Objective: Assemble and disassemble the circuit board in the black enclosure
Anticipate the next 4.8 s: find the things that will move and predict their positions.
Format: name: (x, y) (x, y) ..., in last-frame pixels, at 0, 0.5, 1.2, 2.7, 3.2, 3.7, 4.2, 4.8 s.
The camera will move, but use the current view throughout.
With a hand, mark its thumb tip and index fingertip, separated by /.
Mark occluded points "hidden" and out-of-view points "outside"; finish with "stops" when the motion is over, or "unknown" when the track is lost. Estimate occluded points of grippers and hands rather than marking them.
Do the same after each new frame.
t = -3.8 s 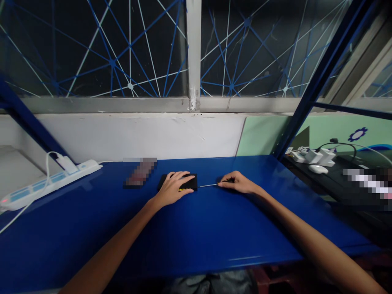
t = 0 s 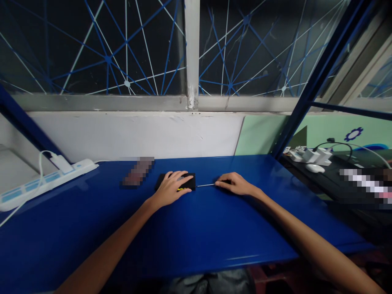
left hand: (190, 189)/(193, 177) (191, 189)/(193, 177) (191, 189)/(193, 178) (190, 189)/(193, 177) (191, 189)/(193, 178) (191, 189)/(194, 178) (190, 196)/(195, 180) (189, 201)/(195, 183)

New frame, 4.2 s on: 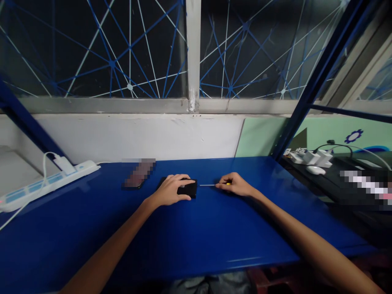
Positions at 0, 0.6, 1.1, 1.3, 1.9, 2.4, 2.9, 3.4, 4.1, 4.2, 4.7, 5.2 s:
left hand: (191, 198)/(196, 182) (190, 202)/(197, 185) (191, 202)/(196, 183) (193, 204)/(197, 184) (196, 206)/(199, 183) stops

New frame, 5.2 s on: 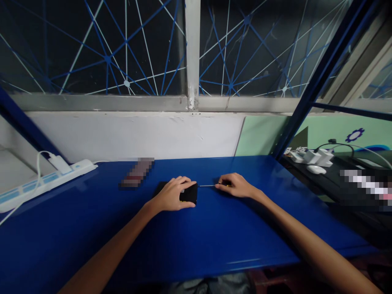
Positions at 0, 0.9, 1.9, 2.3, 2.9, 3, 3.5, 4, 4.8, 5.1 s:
black and yellow screwdriver: (218, 186) (219, 186) (221, 184) (222, 184) (225, 179) (224, 182) (223, 184) (229, 174) (218, 196) (218, 197)
left hand: (195, 205)/(198, 183) (195, 205)/(198, 183) (205, 213)/(206, 189) (205, 212)/(206, 188) (204, 206)/(209, 186) (205, 206)/(209, 187) (205, 207)/(208, 187) (205, 208)/(210, 185) (191, 203)/(195, 183) (190, 203)/(195, 183)
right hand: (217, 187)/(222, 188) (218, 192)/(223, 186) (221, 189)/(224, 185) (221, 190)/(224, 188) (225, 185)/(228, 184) (224, 187)/(227, 186) (223, 189)/(225, 188) (227, 180)/(232, 180) (218, 198)/(229, 201) (217, 199)/(229, 202)

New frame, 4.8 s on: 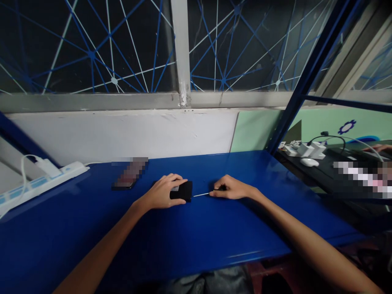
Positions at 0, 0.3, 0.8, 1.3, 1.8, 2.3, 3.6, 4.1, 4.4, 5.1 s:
left hand: (185, 201)/(189, 181) (185, 201)/(190, 181) (185, 201)/(190, 182) (186, 197)/(188, 179) (187, 197)/(188, 179) (186, 197)/(188, 179) (189, 197)/(195, 184) (189, 196)/(195, 196) stops
right hand: (212, 195)/(223, 197) (211, 196)/(223, 198) (210, 197)/(222, 199) (211, 197)/(217, 195) (210, 196)/(218, 192) (212, 193)/(216, 191) stops

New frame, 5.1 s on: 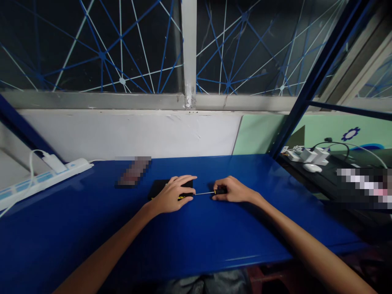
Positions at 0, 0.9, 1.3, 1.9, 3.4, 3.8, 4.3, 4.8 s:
black and yellow screwdriver: (215, 192) (215, 191) (220, 185) (227, 175) (216, 191) (214, 189) stops
left hand: (192, 198)/(196, 197) (192, 197)/(196, 197) (197, 190)/(197, 193) (179, 197)/(186, 182) (161, 199)/(177, 184) (172, 206)/(177, 186) (191, 206)/(189, 186) (198, 210)/(194, 188)
right hand: (214, 198)/(217, 194) (217, 196)/(218, 193) (221, 189)/(223, 188) (227, 180)/(230, 181) (215, 192)/(222, 197) (213, 189)/(223, 195) (214, 185)/(224, 193) (214, 189)/(220, 189)

